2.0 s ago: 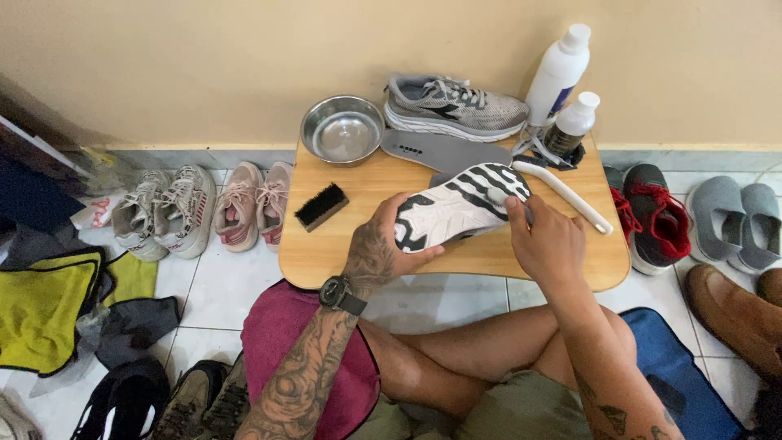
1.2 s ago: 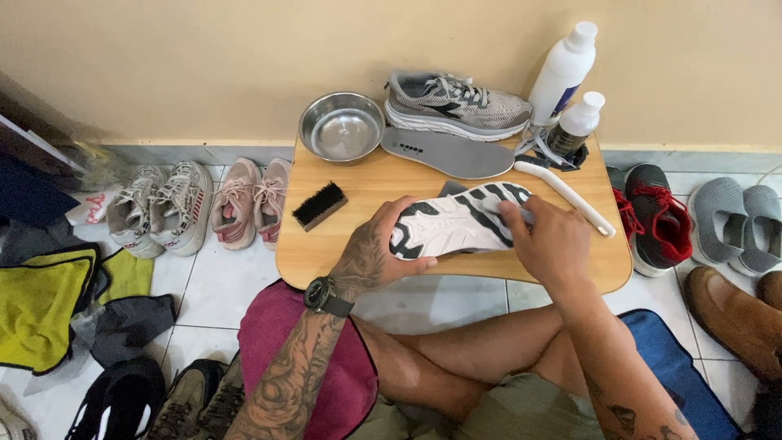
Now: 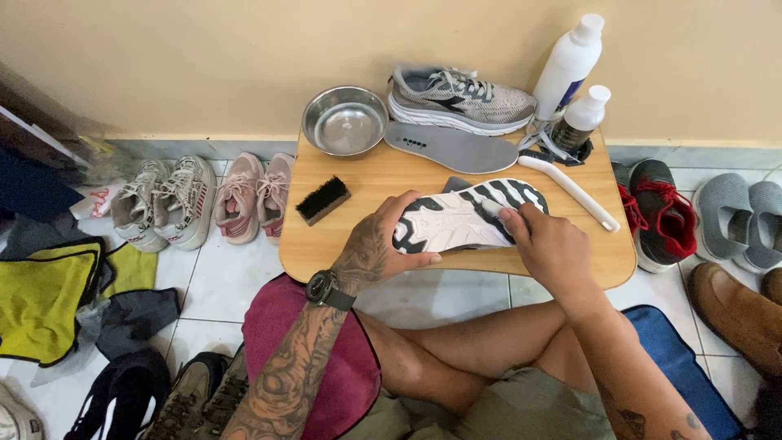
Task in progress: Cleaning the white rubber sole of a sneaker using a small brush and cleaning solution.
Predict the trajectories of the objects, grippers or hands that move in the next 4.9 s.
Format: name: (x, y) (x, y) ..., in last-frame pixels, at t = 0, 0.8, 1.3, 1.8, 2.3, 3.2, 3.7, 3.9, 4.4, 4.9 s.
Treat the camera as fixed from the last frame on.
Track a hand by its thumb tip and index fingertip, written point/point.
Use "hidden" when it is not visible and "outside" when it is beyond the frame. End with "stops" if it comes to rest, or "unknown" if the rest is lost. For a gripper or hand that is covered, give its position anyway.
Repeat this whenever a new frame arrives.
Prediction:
sneaker with black-and-white sole: (468, 216) (470, 218) (475, 205) (493, 200) (472, 208) (464, 212) (475, 201) (466, 215) (461, 212) (447, 218)
small gray-handled brush: (503, 211) (506, 215) (445, 211) hidden hidden (471, 210) (443, 220) (475, 202) (496, 197) (434, 214)
left hand: (438, 261)/(422, 192) (438, 264)/(423, 193) (440, 257)/(420, 194) (464, 252)/(491, 195) (452, 256)/(440, 175) (447, 258)/(414, 197) stops
right hand: (505, 214)/(522, 229) (510, 211)/(524, 234) (456, 217)/(471, 225) (463, 224)/(489, 228) (449, 226)/(471, 234) (469, 212)/(490, 209) (448, 225)/(461, 215) (473, 206)/(492, 203) (477, 190)/(505, 193) (406, 214)/(441, 206)

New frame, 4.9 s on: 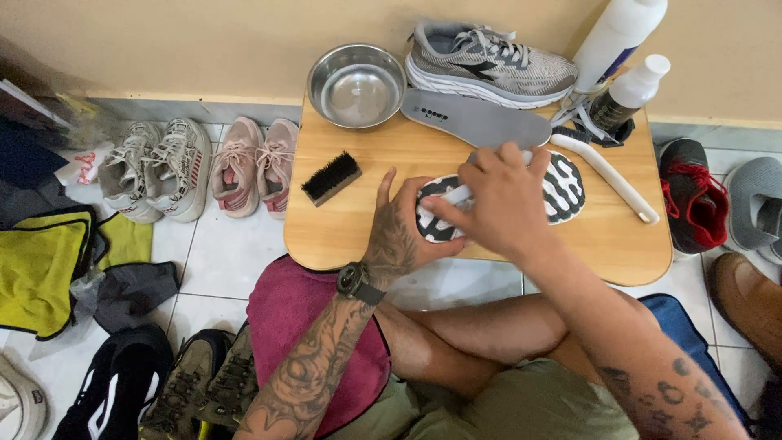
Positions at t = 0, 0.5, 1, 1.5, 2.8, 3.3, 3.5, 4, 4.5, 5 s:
sneaker with black-and-white sole: (470, 200) (470, 191) (466, 194) (483, 199) (498, 186) (497, 184) (491, 189) (492, 185) (490, 183) (481, 182)
small gray-handled brush: (456, 196) (450, 214) (454, 195) (460, 156) (488, 207) (497, 200) (516, 190) (500, 188) (503, 190) (474, 201)
left hand: (467, 242)/(435, 180) (452, 227)/(441, 167) (468, 240)/(440, 170) (469, 233)/(434, 169) (473, 241)/(436, 175) (463, 243)/(449, 164) (468, 243)/(449, 165) (474, 239)/(448, 171) (465, 235)/(446, 167) (463, 237)/(442, 166)
right hand: (425, 195)/(464, 186) (426, 221)/(457, 201) (436, 212)/(469, 176) (432, 168)/(470, 147) (470, 202)/(499, 199) (474, 196)/(506, 196) (494, 182)/(523, 189) (476, 180)/(512, 187) (477, 181)/(513, 188) (452, 207)/(481, 190)

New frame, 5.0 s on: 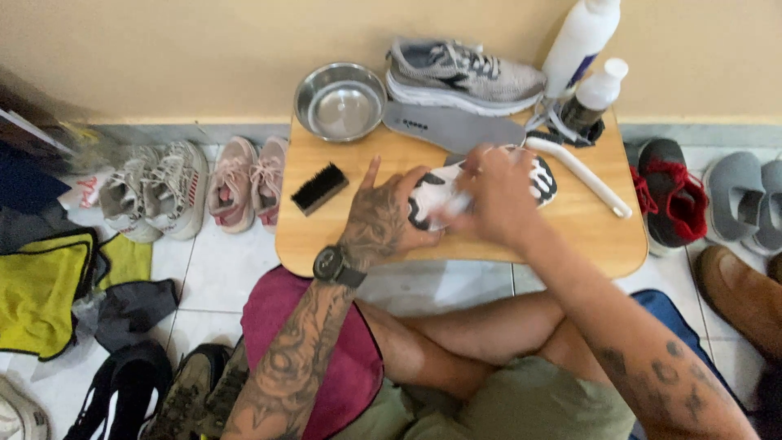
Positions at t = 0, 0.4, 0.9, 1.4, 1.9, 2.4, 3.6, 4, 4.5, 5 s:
sneaker with black-and-white sole: (462, 186) (465, 197) (464, 201) (472, 191) (470, 192) (472, 194) (471, 199) (466, 207) (465, 205) (464, 201)
small gray-handled brush: (457, 204) (460, 186) (473, 176) (519, 185) (499, 182) (490, 190) (481, 163) (459, 172) (469, 187) (459, 180)
left hand: (447, 237)/(426, 172) (440, 244)/(427, 174) (442, 240)/(427, 172) (443, 241)/(430, 175) (444, 243)/(430, 175) (443, 244)/(430, 178) (442, 246)/(421, 185) (442, 246)/(416, 195) stops
right hand: (437, 211)/(463, 194) (437, 198)/(471, 180) (447, 181)/(481, 175) (494, 176)/(528, 188) (470, 183)/(506, 180) (465, 193)/(501, 182) (459, 156)/(497, 161) (437, 168)/(468, 166) (443, 184)/(475, 182) (439, 169)/(473, 185)

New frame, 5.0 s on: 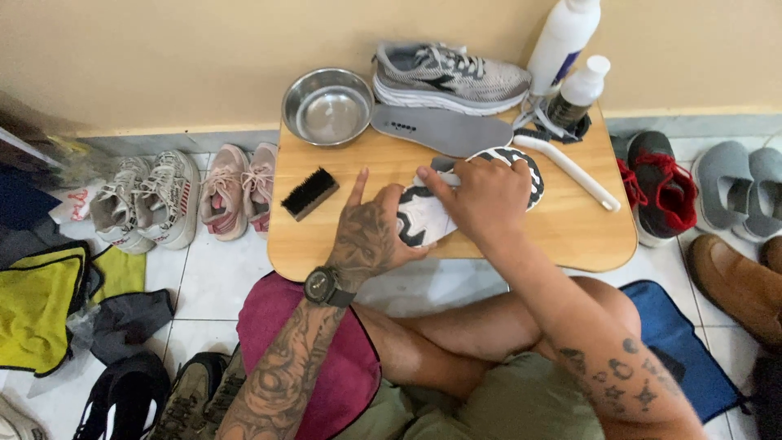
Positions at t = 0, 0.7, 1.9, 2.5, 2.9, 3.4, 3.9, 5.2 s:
small gray-handled brush: (446, 178) (492, 195) (516, 167) (486, 191) (504, 217) (513, 194) (492, 192) (507, 222)
left hand: (429, 246)/(403, 195) (431, 247)/(404, 194) (413, 247)/(378, 187) (427, 241)/(412, 176) stops
right hand: (425, 170)/(460, 183) (478, 189)/(516, 203) (500, 157)/(524, 180) (468, 188)/(502, 200) (492, 215)/(514, 224) (509, 196)/(537, 215) (488, 194)/(516, 215) (506, 232)/(534, 236)

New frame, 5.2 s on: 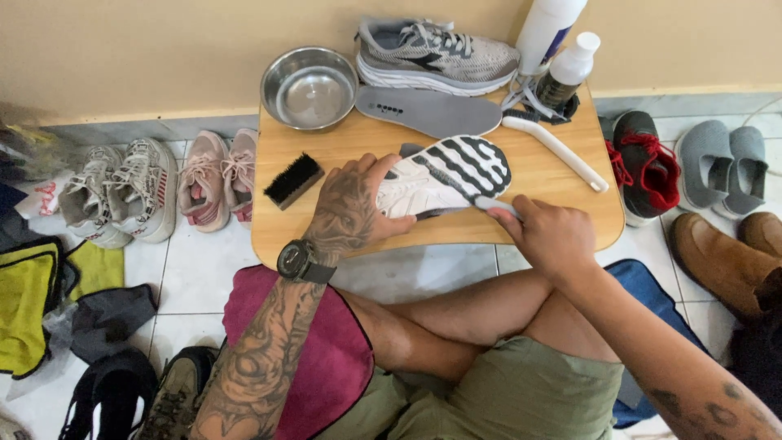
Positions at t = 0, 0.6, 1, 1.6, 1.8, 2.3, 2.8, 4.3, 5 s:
sneaker with black-and-white sole: (440, 178) (441, 178) (443, 176) (447, 179) (448, 177) (439, 186) (442, 199) (429, 201) (429, 200)
small gray-handled brush: (499, 205) (486, 197) (478, 187) (497, 234) (499, 233) (524, 214) (481, 216) (439, 243) (451, 220)
left hand: (415, 225)/(398, 158) (416, 225)/(402, 158) (416, 222)/(402, 156) (418, 223)/(404, 158) (419, 221)/(403, 157) (390, 212)/(403, 150) (412, 167)/(448, 132) (460, 154)/(447, 112) (458, 154)/(445, 110)
right hand: (498, 215)/(525, 218) (481, 207)/(509, 215) (477, 191)/(502, 207) (472, 233)/(515, 252) (471, 234)/(510, 255) (526, 233)/(508, 230) (469, 228)/(487, 210) (412, 249)/(443, 232) (427, 225)/(461, 204)

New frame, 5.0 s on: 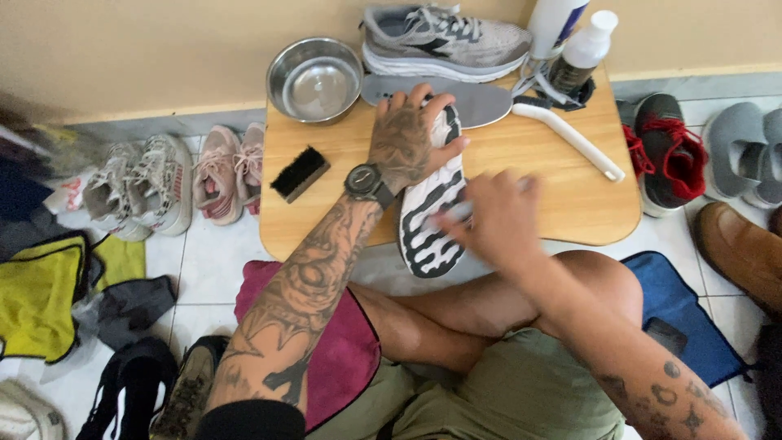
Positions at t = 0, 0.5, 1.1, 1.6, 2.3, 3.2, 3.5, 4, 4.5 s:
small gray-handled brush: (456, 214) (466, 212) (442, 197) (439, 204) (487, 192) (458, 210) (485, 173) (453, 179) (432, 207)
right hand: (430, 219)/(467, 198) (447, 211)/(475, 200) (422, 206)/(453, 181) (414, 208)/(446, 186) (462, 190)/(497, 184) (445, 209)/(476, 189) (456, 169)/(494, 167) (427, 178)/(469, 168) (409, 212)/(441, 193)

